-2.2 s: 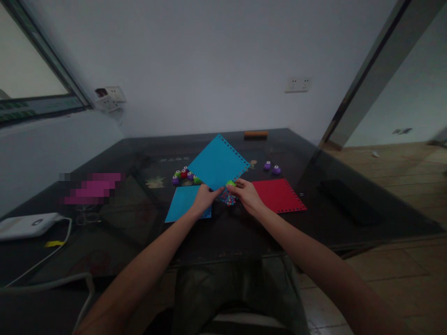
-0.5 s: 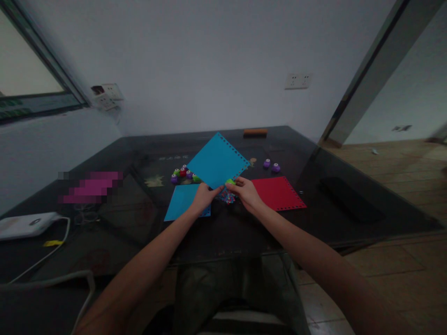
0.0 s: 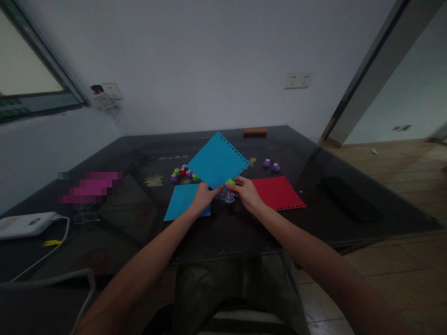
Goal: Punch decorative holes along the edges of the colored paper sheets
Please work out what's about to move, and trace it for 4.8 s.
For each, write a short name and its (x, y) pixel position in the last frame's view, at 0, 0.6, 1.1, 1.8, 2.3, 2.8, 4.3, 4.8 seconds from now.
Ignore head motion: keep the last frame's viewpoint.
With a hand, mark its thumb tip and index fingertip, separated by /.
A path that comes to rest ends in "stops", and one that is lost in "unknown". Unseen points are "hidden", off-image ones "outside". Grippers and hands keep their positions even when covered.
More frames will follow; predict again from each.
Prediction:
blue paper sheet: (218, 162) (218, 162) (218, 162) (216, 161) (215, 160) (211, 158) stops
right hand: (225, 185)/(229, 182) (225, 185)/(229, 181) (226, 184)/(230, 180) (225, 184)/(230, 181) (225, 183)/(228, 181) (232, 176)/(230, 178) (231, 172)/(226, 182) (229, 175)/(228, 184)

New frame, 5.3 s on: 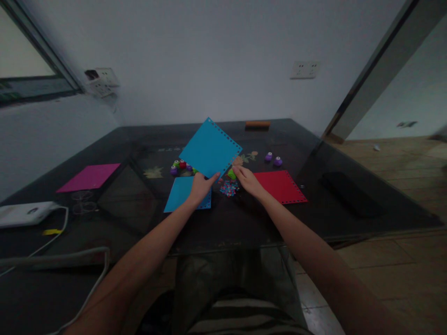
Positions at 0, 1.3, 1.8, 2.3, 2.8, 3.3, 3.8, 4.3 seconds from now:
green craft punch: (232, 174) (230, 173) (239, 167) (247, 160) (271, 147) (268, 160) stops
right hand: (232, 168)/(231, 176) (232, 165)/(227, 173) (233, 172)/(235, 162) (241, 163)/(244, 157) (267, 151)/(269, 147) (267, 161)/(267, 158) (267, 162)/(267, 158) (274, 156)/(275, 152)

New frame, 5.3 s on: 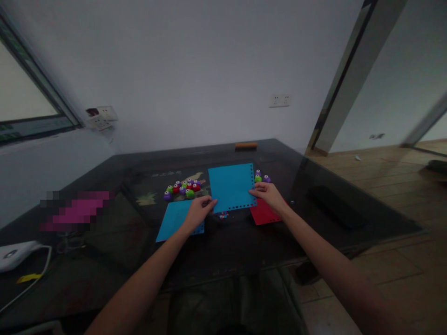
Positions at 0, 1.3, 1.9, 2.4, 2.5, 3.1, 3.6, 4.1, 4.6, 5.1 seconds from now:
blue paper sheet: (233, 187) (272, 193) (270, 200) (270, 201) (270, 202) stops
left hand: (218, 201)/(214, 209) (244, 201)/(248, 197) (249, 212)/(253, 206) (252, 213)/(254, 206) (252, 214)/(254, 206) (252, 214)/(254, 207) (252, 214)/(254, 207) (252, 214)/(254, 208) (252, 214)/(254, 207) (214, 196)/(219, 193)
right hand: (249, 192)/(251, 191) (285, 193)/(287, 187) (283, 199)/(283, 192) (282, 199)/(282, 193) (282, 199)/(282, 192) (283, 198)/(282, 192) (284, 200)/(282, 194) (285, 198)/(285, 193) (287, 197)/(288, 194) (285, 194)/(285, 192)

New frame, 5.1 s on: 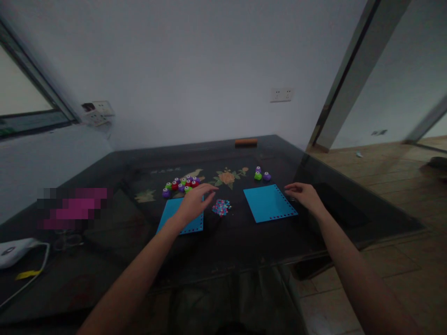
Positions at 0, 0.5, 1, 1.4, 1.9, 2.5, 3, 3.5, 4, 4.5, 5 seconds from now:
blue paper sheet: (180, 216) (180, 216) (180, 216) (180, 216) (180, 216) (182, 215) (179, 208) (192, 195) (217, 177) (224, 180) (226, 176)
left hand: (213, 194)/(218, 191) (173, 198)/(176, 194) (182, 214)/(180, 196) (182, 215)/(181, 197) (182, 215)/(181, 197) (176, 202)/(175, 198) (171, 191)/(167, 189) (180, 192)/(180, 184) (205, 183)/(208, 184) (208, 185)/(211, 183) (213, 188)/(213, 187)
right hand: (286, 192)/(285, 189) (225, 186)/(221, 185) (194, 206)/(198, 194) (195, 209)/(199, 196) (195, 209)/(199, 196) (199, 202)/(198, 196) (192, 202)/(196, 204) (202, 188)/(205, 190) (229, 172)/(230, 173) (235, 185)/(235, 187) (234, 186)/(233, 185)

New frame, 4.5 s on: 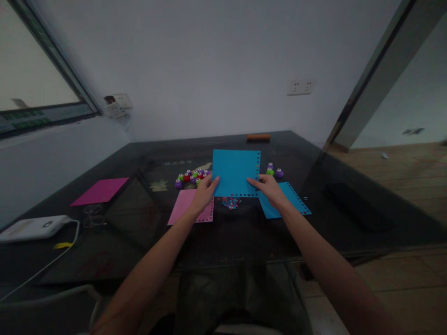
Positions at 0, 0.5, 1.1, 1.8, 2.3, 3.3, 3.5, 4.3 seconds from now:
blue paper sheet: (236, 173) (239, 170) (242, 170) (243, 170) (244, 168) (245, 168) stops
green craft punch: (198, 181) (198, 181) (198, 181) (198, 181) (198, 181) (207, 176) (213, 177) (215, 182)
left hand: (220, 178)/(222, 176) (225, 181)/(225, 180) (227, 182)/(226, 181) (219, 177)/(220, 185) (194, 178)/(194, 177) (210, 179)/(207, 175) (216, 180)/(216, 176) (222, 186)/(221, 173)

